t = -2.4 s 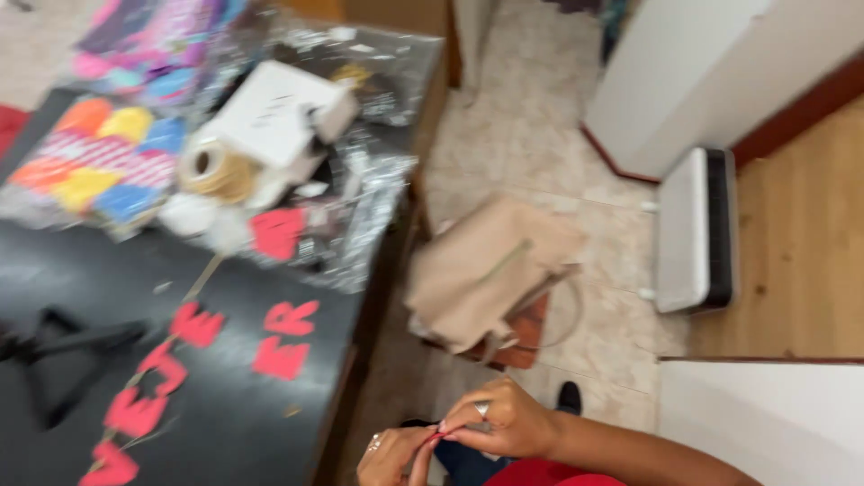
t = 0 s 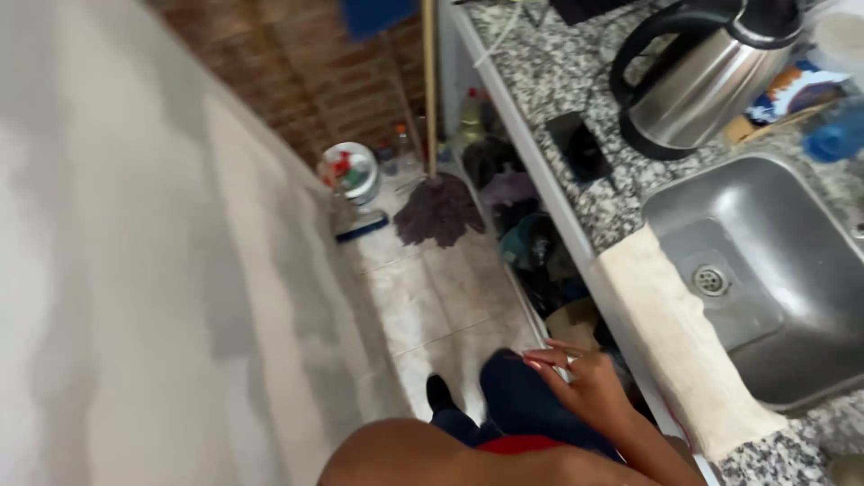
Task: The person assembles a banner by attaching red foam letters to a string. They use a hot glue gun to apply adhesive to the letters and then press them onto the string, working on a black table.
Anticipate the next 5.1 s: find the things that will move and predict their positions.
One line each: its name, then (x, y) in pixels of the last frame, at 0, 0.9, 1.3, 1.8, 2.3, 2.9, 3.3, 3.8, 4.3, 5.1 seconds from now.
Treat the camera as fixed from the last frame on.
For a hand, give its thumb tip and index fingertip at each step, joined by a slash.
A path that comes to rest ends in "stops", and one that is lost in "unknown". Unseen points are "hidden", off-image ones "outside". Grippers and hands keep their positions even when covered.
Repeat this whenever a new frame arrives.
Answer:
red foam letter C: hidden (553, 72) outside outside outside outside stops
left hand: (725, 459)/(725, 454) outside outside outside outside outside outside outside outside outside
right hand: (539, 366)/(531, 355) (560, 72)/(548, 76) outside outside outside outside stops

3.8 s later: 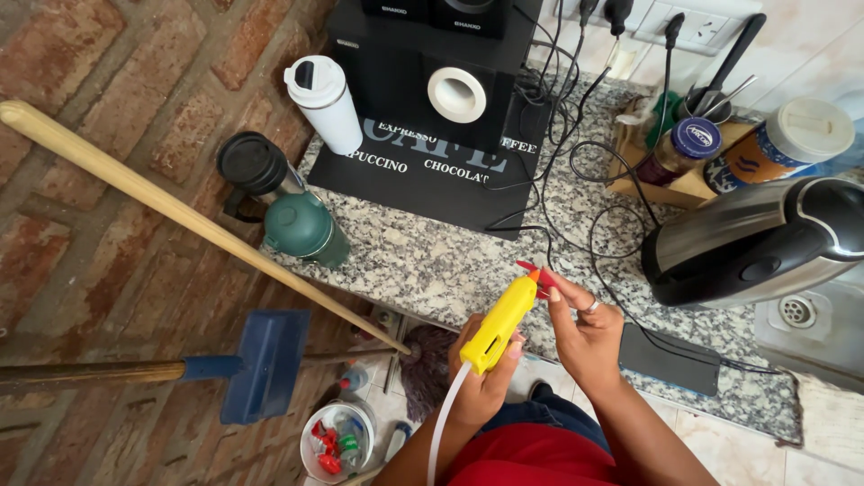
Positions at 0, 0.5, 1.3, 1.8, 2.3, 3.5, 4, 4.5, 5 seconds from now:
red foam letter C: (541, 278) (541, 278) (540, 280) (541, 280) (540, 283) (538, 282) (567, 280) (705, 365) outside
yellow hot glue gun: (499, 324) (500, 325) (496, 325) (491, 326) (483, 323) (487, 326) (439, 264) (482, 263) outside
left hand: (512, 344)/(516, 335) (512, 344)/(517, 337) (512, 344)/(511, 338) (507, 344)/(506, 341) (502, 342)/(498, 340) (503, 348)/(505, 341) (438, 303)/(418, 263) (449, 302)/(429, 264) outside
right hand: (551, 294)/(547, 273) (552, 295)/(547, 274) (552, 297)/(547, 276) (551, 297)/(547, 276) (551, 298)/(543, 276) (546, 294)/(539, 274) (575, 287)/(566, 277) (721, 376)/(698, 354) outside

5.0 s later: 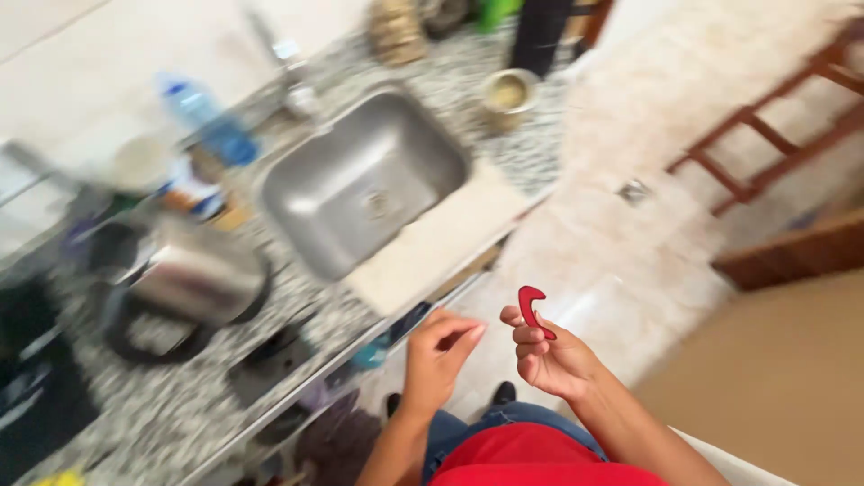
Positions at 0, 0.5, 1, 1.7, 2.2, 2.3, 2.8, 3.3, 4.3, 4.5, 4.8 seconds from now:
red foam letter C: (532, 311) (748, 201) outside outside outside outside outside outside outside stops
left hand: (479, 329)/(481, 327) (767, 176)/(761, 179) outside outside outside outside outside outside outside outside outside
right hand: (535, 317)/(521, 318) (721, 224)/(715, 218) (847, 110)/(835, 116) outside outside outside outside outside outside outside outside

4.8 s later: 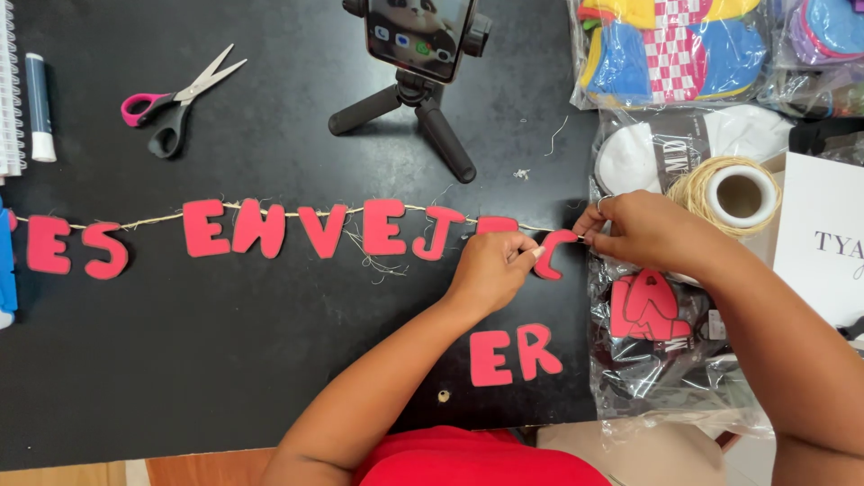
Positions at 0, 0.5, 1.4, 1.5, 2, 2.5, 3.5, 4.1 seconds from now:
left hand: (533, 257)/(535, 260) (534, 248)/(532, 263) (528, 253)/(535, 262) (531, 251)/(534, 262) (532, 251)/(535, 257) (529, 235)/(531, 221) (537, 234)/(532, 239) (537, 235)/(532, 241)
right hand: (592, 242)/(589, 244) (598, 239)/(585, 241) (575, 237)/(586, 247) (576, 236)/(586, 245) (571, 235)/(585, 244) (569, 235)/(582, 242) (572, 240)/(583, 243) (574, 244)/(581, 244)

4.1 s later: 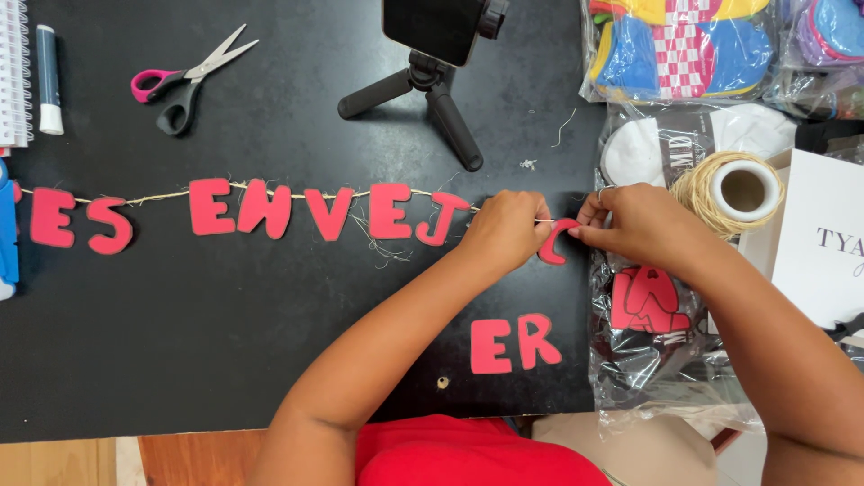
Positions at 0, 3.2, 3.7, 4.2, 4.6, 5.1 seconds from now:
white and blue card payment terminal: (7, 229) (7, 229) (7, 229) (7, 229) outside outside
left hand: (543, 225)/(538, 230) (220, 313)/(217, 317) (183, 315)/(178, 312) outside outside (1, 242)/outside

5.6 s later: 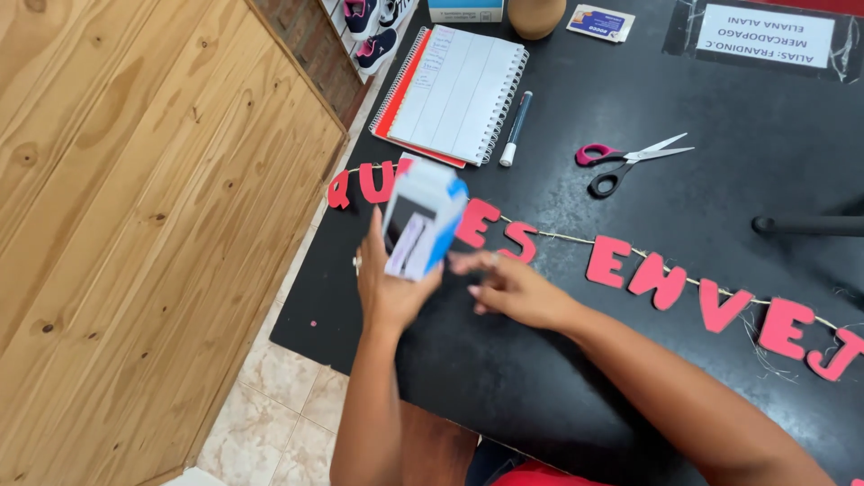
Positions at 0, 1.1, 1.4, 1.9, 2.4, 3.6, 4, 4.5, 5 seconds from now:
white and blue card payment terminal: (423, 223) (458, 325) stops
string banner with red foam letters: (609, 261) (626, 254) (629, 254) (606, 262) (600, 267) (597, 263) stops
left hand: (439, 267)/(375, 206) (348, 172)/(349, 166) (334, 161)/(338, 161) (332, 172)/(337, 175) (593, 244)/(578, 223) (595, 246)/(579, 225) (595, 251)/(580, 227) (591, 254)/(577, 227) (586, 253)/(574, 226)
right hand: (474, 290)/(453, 269) (550, 238)/(558, 235) (553, 226)/(563, 222) (651, 237)/(653, 227) (621, 259)/(627, 250) (619, 252)/(619, 245) (620, 254)/(619, 251) (622, 249)/(620, 251) (613, 251)/(615, 250)

